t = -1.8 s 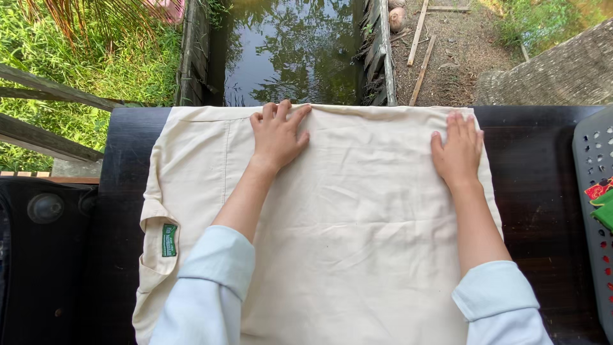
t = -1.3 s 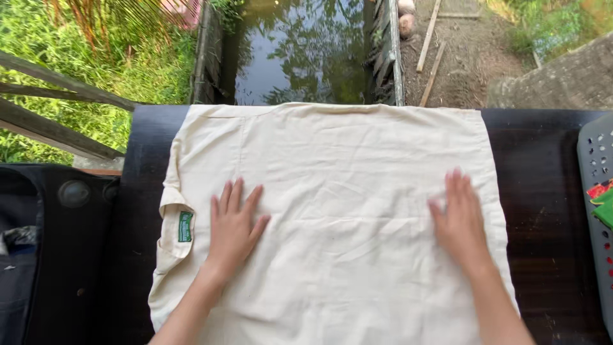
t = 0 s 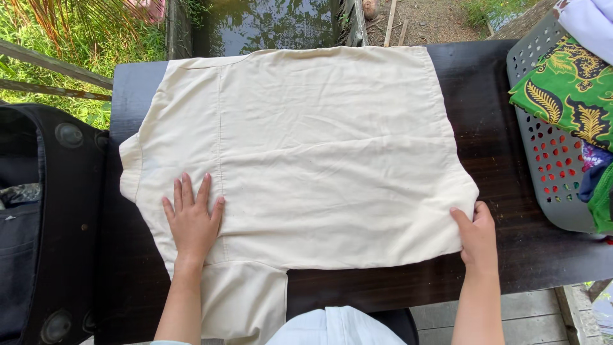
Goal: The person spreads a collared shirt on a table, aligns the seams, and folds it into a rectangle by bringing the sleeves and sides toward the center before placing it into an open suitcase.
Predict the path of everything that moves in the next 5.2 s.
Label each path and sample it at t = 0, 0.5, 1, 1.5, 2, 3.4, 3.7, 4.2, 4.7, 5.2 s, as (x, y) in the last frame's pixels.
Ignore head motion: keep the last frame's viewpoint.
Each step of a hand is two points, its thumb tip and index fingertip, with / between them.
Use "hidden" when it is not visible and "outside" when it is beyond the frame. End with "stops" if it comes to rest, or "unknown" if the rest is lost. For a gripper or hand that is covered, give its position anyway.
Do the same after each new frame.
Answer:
cream collared shirt: (305, 161) (299, 168) (304, 174) (308, 169) (308, 161) (296, 147) (301, 142) (296, 140) (281, 151) (278, 158)
left hand: (222, 198)/(207, 176) (234, 200)/(215, 175) (223, 272)/(197, 245) (210, 331)/(182, 316) (236, 324)/(224, 310) (179, 216)/(149, 200) (155, 213)/(150, 216) (148, 194)/(138, 190) (183, 219)/(165, 204) (206, 224)/(183, 200)
right hand: (450, 210)/(457, 204) (424, 201)/(439, 182) (433, 216)/(447, 192) (390, 232)/(401, 205) (443, 227)/(477, 218) (441, 168)/(450, 169) (453, 162)/(452, 166) (447, 160)/(451, 161) (399, 154)/(412, 135) (235, 149)/(217, 135)

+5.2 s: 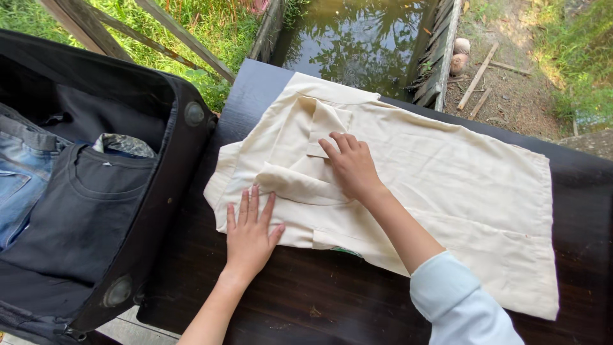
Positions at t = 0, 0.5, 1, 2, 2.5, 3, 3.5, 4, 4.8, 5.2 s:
cream collared shirt: (378, 187) (376, 186) (387, 182) (396, 177) (398, 176) (393, 179) (392, 179) (398, 175) (387, 193) (380, 214)
left hand: (283, 224)/(271, 193) (286, 228)/(272, 196) (281, 221)/(279, 195) (239, 198)/(245, 185) (342, 254)/(351, 228) (341, 236)/(344, 212) (261, 219)/(242, 193) (283, 201)/(286, 175) (325, 232)/(327, 195) (314, 232)/(311, 199)
right hand: (336, 162)/(326, 142) (405, 68)/(402, 65) outside (498, 242)/(514, 218) (363, 258)/(356, 234) (354, 246)/(352, 233) (451, 244)/(461, 221) (460, 224)/(481, 205) (475, 254)/(488, 232) (475, 263)/(492, 239)

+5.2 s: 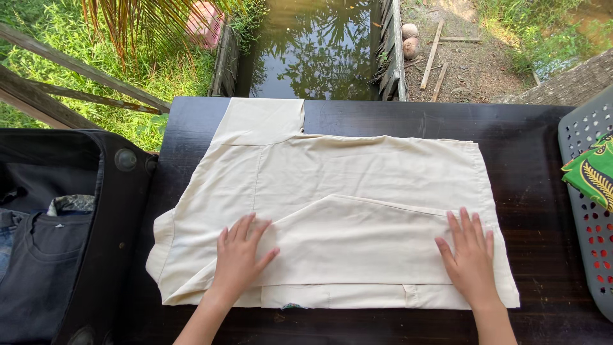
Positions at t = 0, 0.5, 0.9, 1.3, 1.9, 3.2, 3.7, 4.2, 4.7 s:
cream collared shirt: (335, 218) (339, 218) (338, 220) (340, 215) (323, 245) (335, 245) (332, 239) (329, 244) (319, 237)
left hand: (278, 253)/(269, 221) (231, 209)/(217, 186) (230, 151)/(213, 144) (204, 171)/(197, 171) (214, 209)/(206, 206) (182, 205)/(184, 201) (250, 241)/(245, 221) (254, 248)/(241, 237) (252, 272)/(256, 263)
right hand: (435, 240)/(445, 213) (455, 207)/(467, 183) (438, 153)/(437, 131) (482, 168)/(482, 161) (323, 159)/(323, 146) (479, 222)/(471, 217) (421, 243)/(423, 217) (414, 240)/(421, 231) (313, 250)/(314, 235)

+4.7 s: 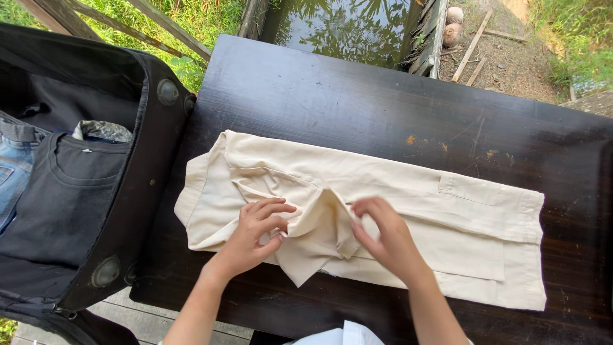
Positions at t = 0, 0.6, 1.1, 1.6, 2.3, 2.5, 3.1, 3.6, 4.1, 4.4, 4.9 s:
cream collared shirt: (359, 218) (371, 213) (367, 217) (358, 222) (352, 219) (353, 219) (363, 219) (367, 211) (381, 206) (376, 207) (374, 205)
left hand: (279, 238)/(285, 230) (253, 167)/(261, 162) (258, 150)/(255, 140) (269, 215)/(258, 212) (315, 220)/(306, 191) (331, 219)/(322, 186) (336, 195)/(320, 161) (344, 166)/(341, 133) (313, 150)/(306, 122) (304, 88)/(285, 67) (291, 96)/(284, 67)
right hand: (352, 231)/(355, 216) (576, 228)/(575, 231) (490, 202)/(502, 197) (337, 253)/(344, 225) (336, 243)/(338, 222) (383, 213)/(394, 184) (486, 211)/(504, 190) (471, 233)/(501, 214) (477, 248)/(508, 235) stops

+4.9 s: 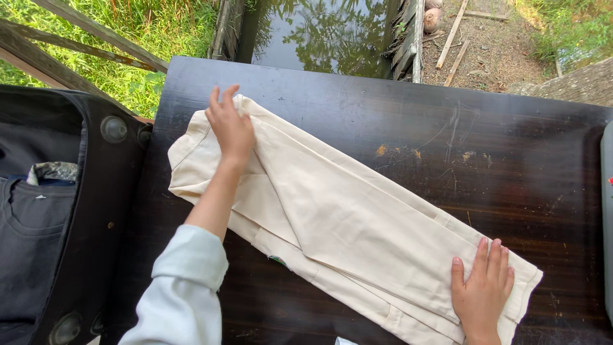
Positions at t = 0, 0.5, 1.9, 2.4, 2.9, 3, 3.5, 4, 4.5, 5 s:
cream collared shirt: (347, 220) (348, 223) (344, 238) (344, 230) (344, 235) (340, 234) (318, 215) (325, 210) (296, 193) (291, 195)
left hand: (252, 116)/(241, 89) (273, 150)/(258, 123) (305, 236)/(294, 210) (250, 125)/(251, 105) (345, 235)/(345, 201) (344, 239)/(349, 206) outside/(402, 337) outside (313, 283)/(328, 266) (309, 270)/(296, 239)
right hand: (456, 260)/(486, 241) (457, 261)/(493, 245) (416, 286)/(424, 260) (401, 303)/(407, 274) (431, 283)/(441, 253) (420, 282)/(431, 251) (438, 274)/(456, 247) (464, 268)/(440, 261) (397, 209)/(402, 217) (364, 235)/(355, 213)

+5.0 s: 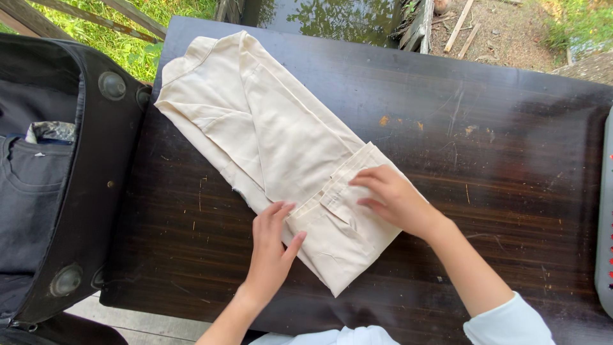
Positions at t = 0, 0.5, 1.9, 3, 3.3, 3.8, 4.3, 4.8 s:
left hand: (304, 237)/(292, 205) (304, 246)/(300, 242) (324, 211)/(312, 207) (308, 215)/(289, 209) (287, 238)/(280, 224) (292, 222)/(281, 212) (317, 223)/(299, 210) (314, 206)/(302, 198)
right hand: (360, 205)/(352, 181) (326, 205)/(325, 199) (386, 229)/(401, 206) (338, 216)/(345, 210) (359, 260)/(369, 248) (364, 251)/(371, 246) (355, 246)/(360, 241) (353, 246)/(360, 235)

